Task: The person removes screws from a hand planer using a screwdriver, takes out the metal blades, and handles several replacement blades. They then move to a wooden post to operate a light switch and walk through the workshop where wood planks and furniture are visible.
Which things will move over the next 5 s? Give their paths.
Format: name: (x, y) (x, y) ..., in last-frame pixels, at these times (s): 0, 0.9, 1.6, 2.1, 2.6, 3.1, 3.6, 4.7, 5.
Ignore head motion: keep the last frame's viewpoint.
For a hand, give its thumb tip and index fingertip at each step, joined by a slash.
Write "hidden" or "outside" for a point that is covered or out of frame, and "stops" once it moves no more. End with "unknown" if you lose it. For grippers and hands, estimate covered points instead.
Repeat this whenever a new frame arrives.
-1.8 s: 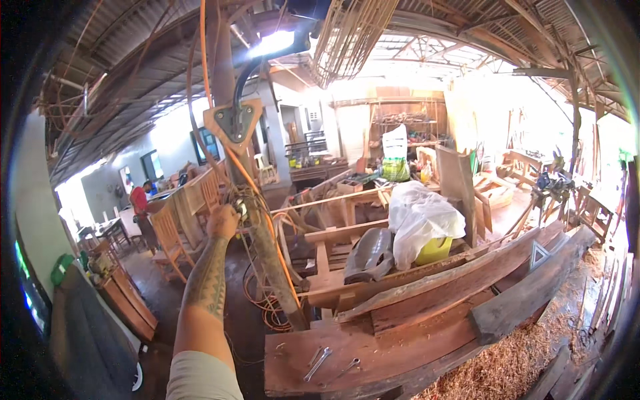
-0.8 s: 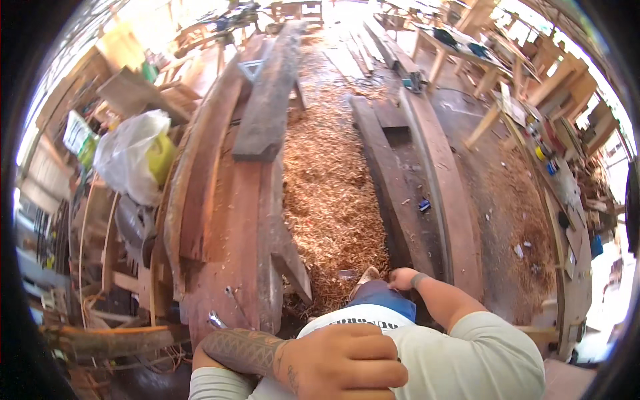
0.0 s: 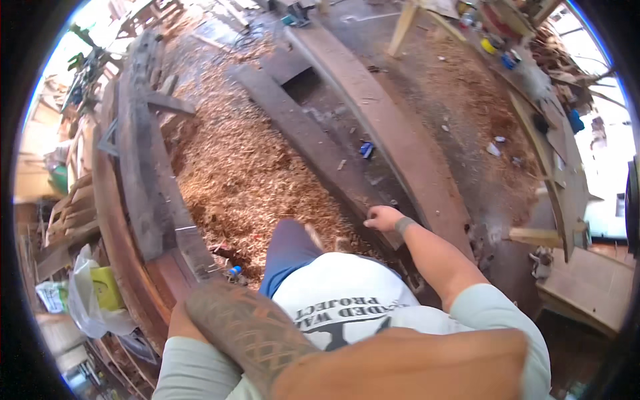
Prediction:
right hand: (367, 226)/(373, 222) (384, 139)/(384, 144) (329, 13)/(335, 18) (368, 1)/(375, 6) (381, 4)/(382, 7) outside outside outside outside

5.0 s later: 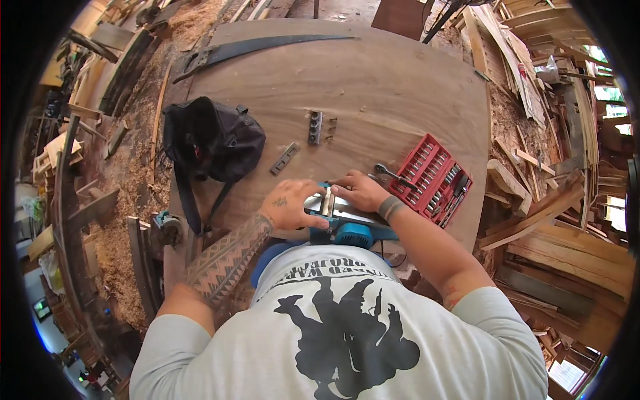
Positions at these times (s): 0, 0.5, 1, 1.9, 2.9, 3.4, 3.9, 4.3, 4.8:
flat notched metal blade plate: (284, 158) (284, 158) (284, 158) (295, 123) stops
ratchet wrench: (393, 175) (393, 175) (393, 175) (393, 175) (390, 168) (388, 164) (382, 170) (354, 180) (336, 192)
left hand: (325, 225)/(323, 191) (325, 228)/(325, 198) (327, 228)/(326, 199) (296, 135)/(299, 122) (321, 239)/(331, 206) (320, 236)/(331, 210) (322, 236)/(329, 213) (321, 234)/(328, 213) (318, 222)/(326, 204)
right hand: (332, 190)/(334, 185) (334, 190)/(335, 185) (334, 191)/(336, 187) (334, 195)/(335, 189) (361, 184)/(361, 172) (384, 169)/(388, 163) (383, 174)/(384, 168) (355, 191)/(359, 181) (333, 206)/(339, 197)

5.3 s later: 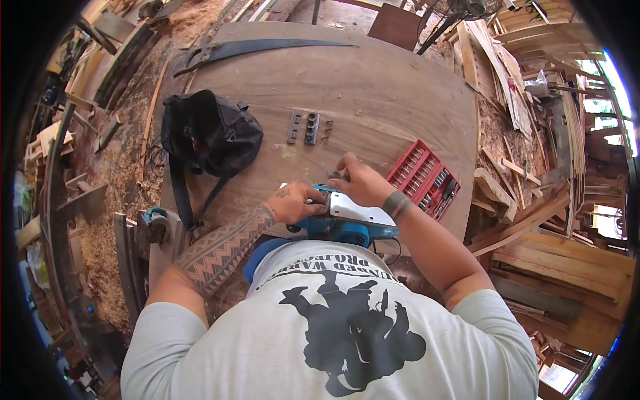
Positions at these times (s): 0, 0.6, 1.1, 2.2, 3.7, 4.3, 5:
blue electric hand planer: (342, 217) (341, 217) (340, 218) (344, 216) (333, 226) stops
ratchet wrench: (337, 177) (337, 187) (339, 188) (333, 187) (320, 197) (324, 198) (327, 192)
left hand: (322, 210)/(323, 203) (323, 210)/(322, 204) (324, 210)/(322, 204) (322, 210)/(324, 204) (326, 212)/(329, 203) (303, 236)/(322, 207) (303, 236)/(322, 210)
right hand: (331, 184)/(340, 175) (338, 195)/(338, 183) (338, 195)/(339, 186) (338, 190)/(332, 183) (327, 200)/(339, 194) stops

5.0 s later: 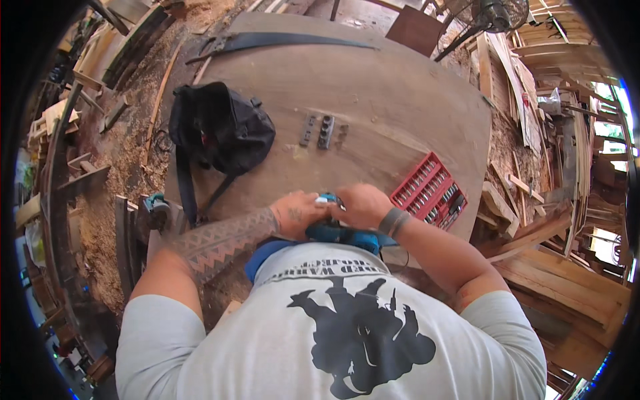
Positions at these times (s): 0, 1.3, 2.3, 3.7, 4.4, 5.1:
blue electric hand planer: (343, 232) (348, 232) (358, 228) stops
left hand: (309, 242)/(330, 217) (305, 240)/(341, 215) (313, 236)/(335, 210) (336, 220)/(334, 214) stops
right hand: (334, 210)/(345, 206) (333, 212)/(339, 202) (348, 210)/(336, 199) (332, 212)/(337, 199) (330, 210)/(338, 197) (337, 211)/(337, 198)

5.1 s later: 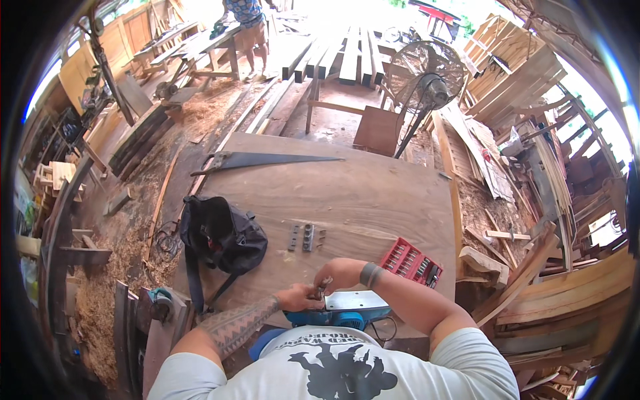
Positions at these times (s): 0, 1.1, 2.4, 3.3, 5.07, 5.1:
ratchet wrench: (323, 285) (317, 286) (334, 299) (330, 289) stops
right hand: (322, 296)/(322, 287) (320, 296)/(319, 284) (317, 297)/(328, 288) (330, 298)/(329, 286) (329, 300)/(335, 289) (331, 299)/(335, 289)

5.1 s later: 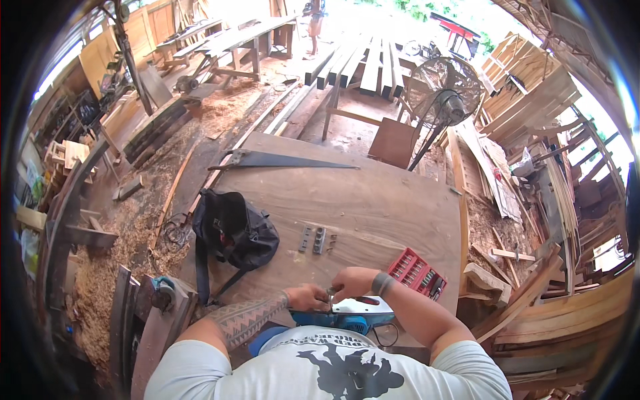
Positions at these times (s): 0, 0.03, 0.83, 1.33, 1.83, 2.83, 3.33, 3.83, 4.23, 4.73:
ratchet wrench: (334, 291) (336, 291) (347, 298) (335, 286) (345, 283) (330, 292) (329, 293) (339, 287) (322, 292) (320, 293)
left hand: (328, 308)/(330, 306) (328, 309)/(330, 306) (333, 310)/(330, 307) (324, 318)/(331, 299) (319, 320)/(328, 297) (321, 320)/(325, 300) (325, 311)/(329, 298) (329, 301)/(330, 299) (326, 303)/(327, 301) (322, 303)/(322, 304)
right hand: (336, 302)/(343, 292) (338, 301)/(343, 292) (334, 304)/(343, 298) (339, 293)/(332, 286) (337, 292)/(344, 287) (329, 299)/(334, 290) (327, 299)/(331, 284) (341, 293)/(332, 285) (333, 302)/(335, 301) (335, 294)/(336, 294)

